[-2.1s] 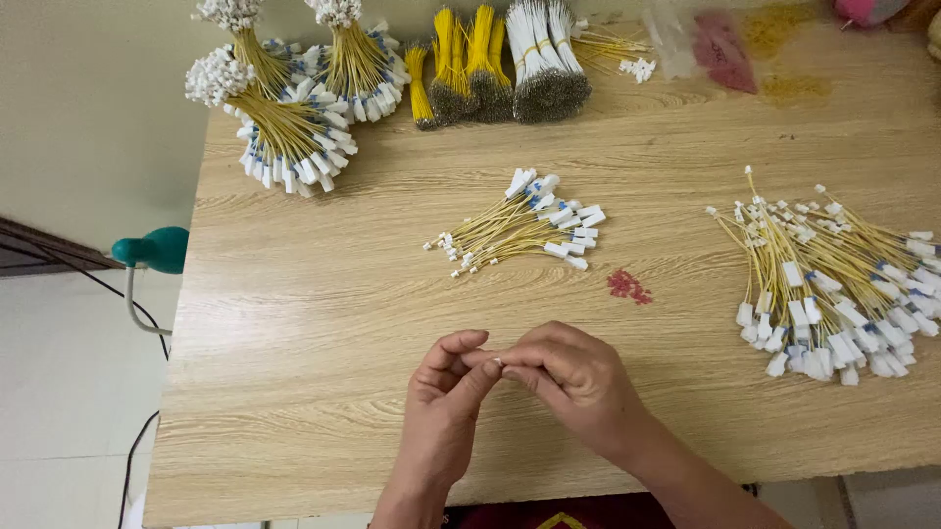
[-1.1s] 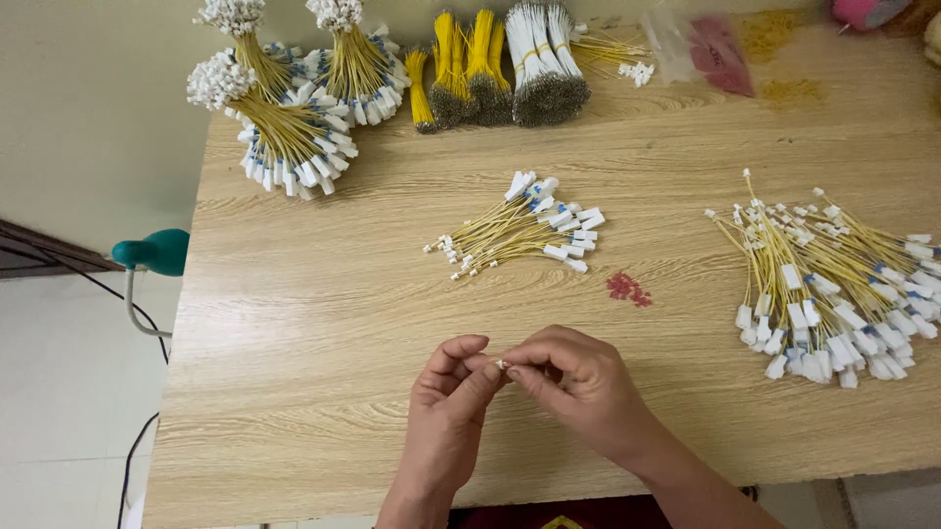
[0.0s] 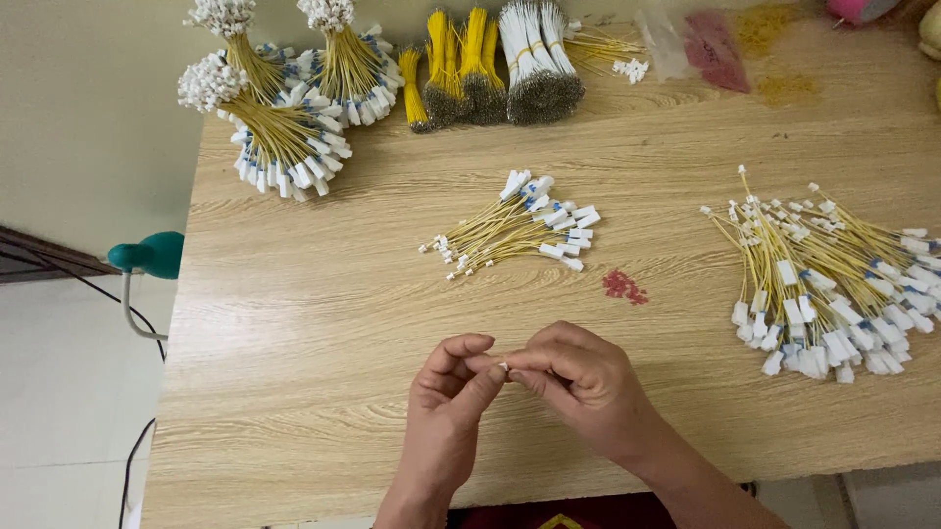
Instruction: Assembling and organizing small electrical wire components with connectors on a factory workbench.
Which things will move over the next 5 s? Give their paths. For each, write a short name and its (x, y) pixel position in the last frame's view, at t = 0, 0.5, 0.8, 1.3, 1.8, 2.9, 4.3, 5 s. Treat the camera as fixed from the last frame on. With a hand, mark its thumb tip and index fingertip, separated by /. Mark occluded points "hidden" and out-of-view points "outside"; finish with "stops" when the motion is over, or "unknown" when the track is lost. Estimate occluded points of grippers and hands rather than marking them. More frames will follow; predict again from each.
yellow wire with white connectors: (506, 366) (507, 364) (506, 364) (511, 369) (509, 366) (575, 362) stops
yellow wire with white connectors: hidden hidden hidden hidden hidden hidden (533, 307) (547, 332)
left hand: (495, 371)/(489, 345) (498, 369)/(492, 344) (492, 369)/(486, 342) (500, 372)/(492, 348) (497, 368)/(486, 338) (460, 273)/(450, 272) (490, 328)/(487, 318) (500, 348)/(493, 330)
right hand: (517, 375)/(508, 360) (516, 373)/(510, 362) (518, 373)/(514, 364) (522, 378)/(518, 367) (521, 379)/(513, 369) (670, 304)/(678, 294) (641, 310)/(652, 305) (532, 358)/(529, 347)

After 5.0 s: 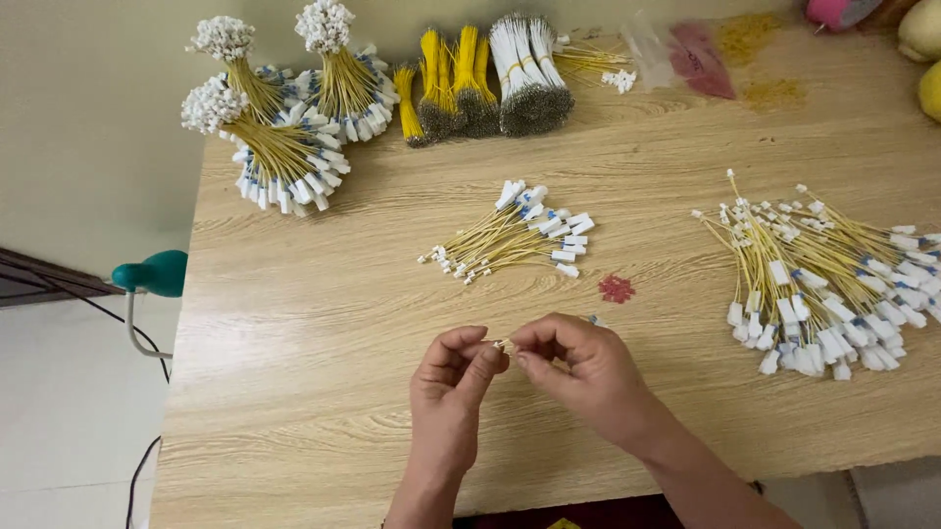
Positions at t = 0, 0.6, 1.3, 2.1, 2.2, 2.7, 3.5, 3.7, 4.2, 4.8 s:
yellow wire with white connectors: (538, 336) (511, 356) (510, 364) (551, 348) stops
yellow wire with white connectors: hidden hidden hidden hidden hidden (541, 271) (545, 284) (533, 298) (529, 313) (554, 347)
left hand: (492, 354)/(485, 336) (503, 363)/(496, 338) (499, 364)/(489, 329) (477, 304)/(472, 295) (483, 288)/(476, 278) (481, 274)/(474, 275) (470, 307)/(470, 294) (467, 325)/(467, 312) (465, 343)/(467, 328) (524, 367)/(515, 341)
right hand: (523, 362)/(519, 352) (515, 367)/(513, 351) (522, 369)/(511, 363) (626, 307)/(625, 299) (664, 310)/(665, 299) (659, 314)/(654, 304) (661, 300)/(666, 293) (663, 297)/(663, 293) (657, 306)/(651, 293) (562, 362)/(558, 349)

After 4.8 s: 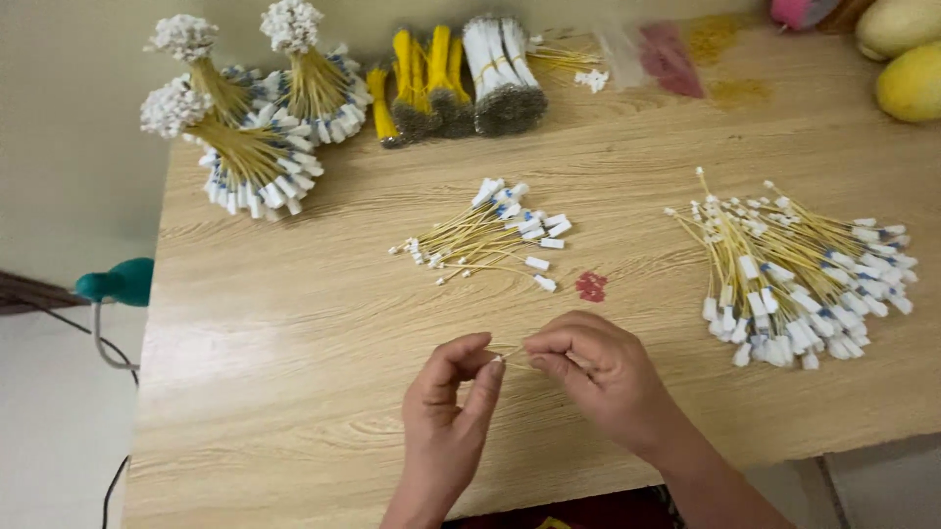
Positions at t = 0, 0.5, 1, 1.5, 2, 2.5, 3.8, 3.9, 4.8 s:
yellow wire with white connectors: (523, 348) (505, 365) (508, 368) (497, 375) (530, 346) stops
yellow wire with white connectors: hidden hidden hidden hidden hidden (507, 278) (497, 270) (500, 268) (505, 352)
left hand: (498, 368)/(488, 342) (496, 374)/(488, 342) (500, 377)/(490, 341) (483, 381)/(472, 335) (434, 342)/(430, 319) (460, 275)/(455, 269) (448, 274)/(446, 267) (446, 272)/(444, 267) (493, 363)/(477, 325)
right hand: (535, 362)/(531, 349) (511, 375)/(509, 361) (513, 376)/(513, 365) (506, 382)/(496, 375) (507, 357)/(499, 343) (624, 315)/(627, 306) (611, 326)/(611, 318) (603, 327)/(600, 317) (529, 364)/(539, 353)

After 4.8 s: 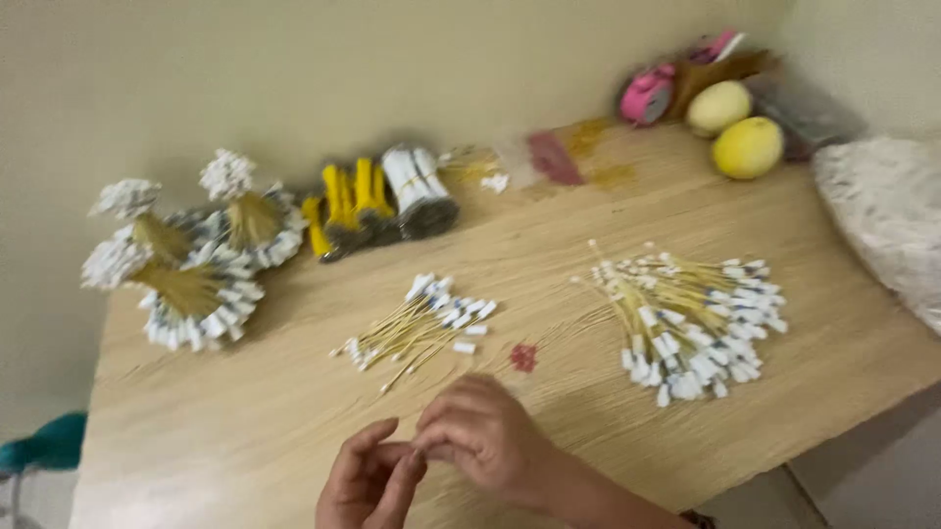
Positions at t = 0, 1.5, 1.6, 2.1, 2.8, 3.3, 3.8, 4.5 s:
yellow wire with white connectors: (419, 447) (408, 462) (407, 463) (405, 467) (434, 437) stops
yellow wire with white connectors: hidden hidden hidden hidden (412, 350) (417, 344) (420, 346) (413, 396)
left hand: (414, 461)/(393, 426) (399, 468)/(386, 427) (399, 469)/(386, 430) (399, 473)/(383, 429) (379, 438)/(373, 436) (403, 368)/(397, 368) (391, 379)/(386, 371) (377, 420)/(377, 407)
right hand: (423, 454)/(428, 442) (417, 468)/(413, 462) (416, 470)/(411, 464) (417, 468)/(407, 466) (508, 383)/(504, 370) (522, 370)/(524, 361) (537, 372)/(538, 366) (541, 363)/(543, 354)

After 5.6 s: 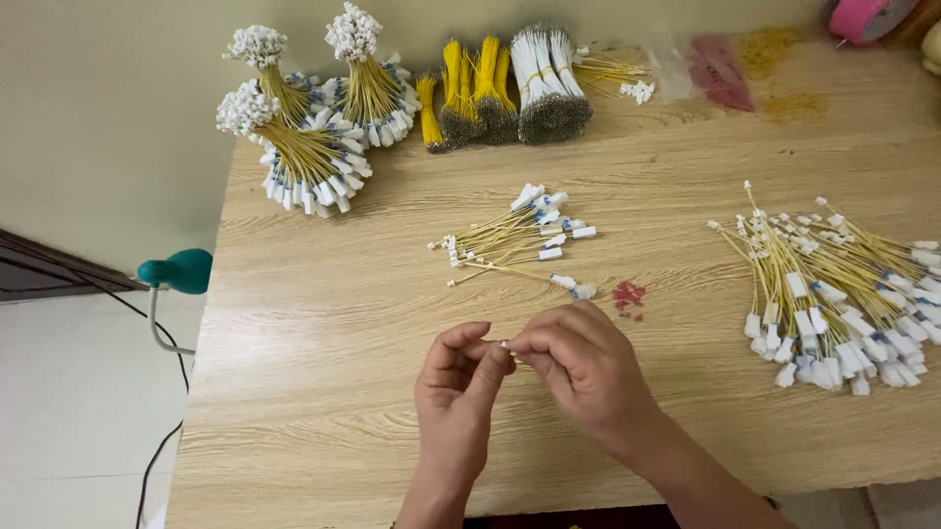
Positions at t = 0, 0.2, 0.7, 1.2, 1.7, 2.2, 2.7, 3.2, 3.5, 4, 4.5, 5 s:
yellow wire with white connectors: (510, 344) (509, 349) (520, 359) (518, 384) (526, 359) (533, 337) stops
yellow wire with white connectors: hidden hidden hidden hidden hidden hidden (521, 262) (495, 296) (504, 306) (500, 320) (490, 342) (502, 351)
left hand: (500, 356)/(488, 329) (505, 358)/(493, 331) (516, 367)/(508, 339) (509, 391)/(499, 352) (464, 358)/(455, 340) (477, 263)/(475, 256) (478, 270)/(475, 264) (464, 329)/(463, 316) (471, 334)/(473, 318) (471, 334)/(476, 331) (474, 346)/(469, 326) (488, 356)/(482, 330)
right hand: (520, 353)/(519, 343) (523, 354)/(520, 346) (525, 372)/(526, 360) (531, 392)/(522, 386) (554, 350)/(545, 339) (664, 328)/(666, 321) (628, 319)/(633, 311) (634, 305)/(636, 304) (626, 313)/(626, 305) (514, 357)/(506, 347) (500, 356)/(495, 339) (505, 358)/(507, 340)

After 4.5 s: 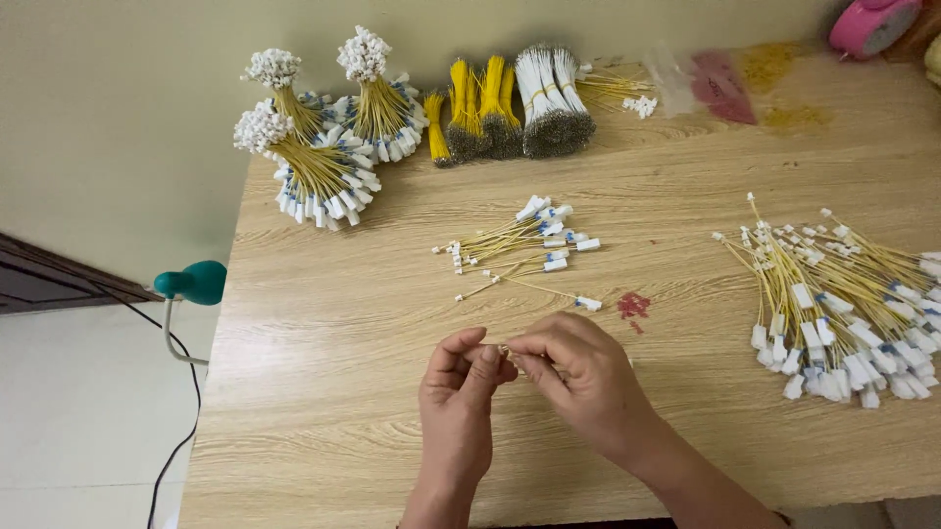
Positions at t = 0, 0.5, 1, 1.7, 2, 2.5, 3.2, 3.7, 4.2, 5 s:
yellow wire with white connectors: (506, 348) (517, 357) (517, 379) (544, 354) (544, 354) (544, 354) hidden hidden hidden hidden
yellow wire with white connectors: (540, 288) (540, 288) (540, 288) (540, 288) (545, 293) (540, 277) (509, 340) (519, 345) (515, 353) (501, 366)
left hand: (489, 353)/(483, 333) (503, 363)/(497, 337) (501, 380)/(490, 342) (460, 346)/(451, 340) (489, 279)/(486, 270) (483, 282)/(481, 276) (483, 347)/(485, 335) (504, 350)/(492, 330) (506, 358)/(497, 335) (486, 379)/(483, 352)
right hand: (516, 362)/(511, 346) (520, 364)/(522, 347) (531, 387)/(519, 381) (648, 262)/(649, 257) (648, 248)/(658, 246) (636, 270)/(637, 268) (525, 355)/(515, 342) (524, 350)/(520, 338) (522, 362)/(519, 352) (514, 375)/(511, 367)

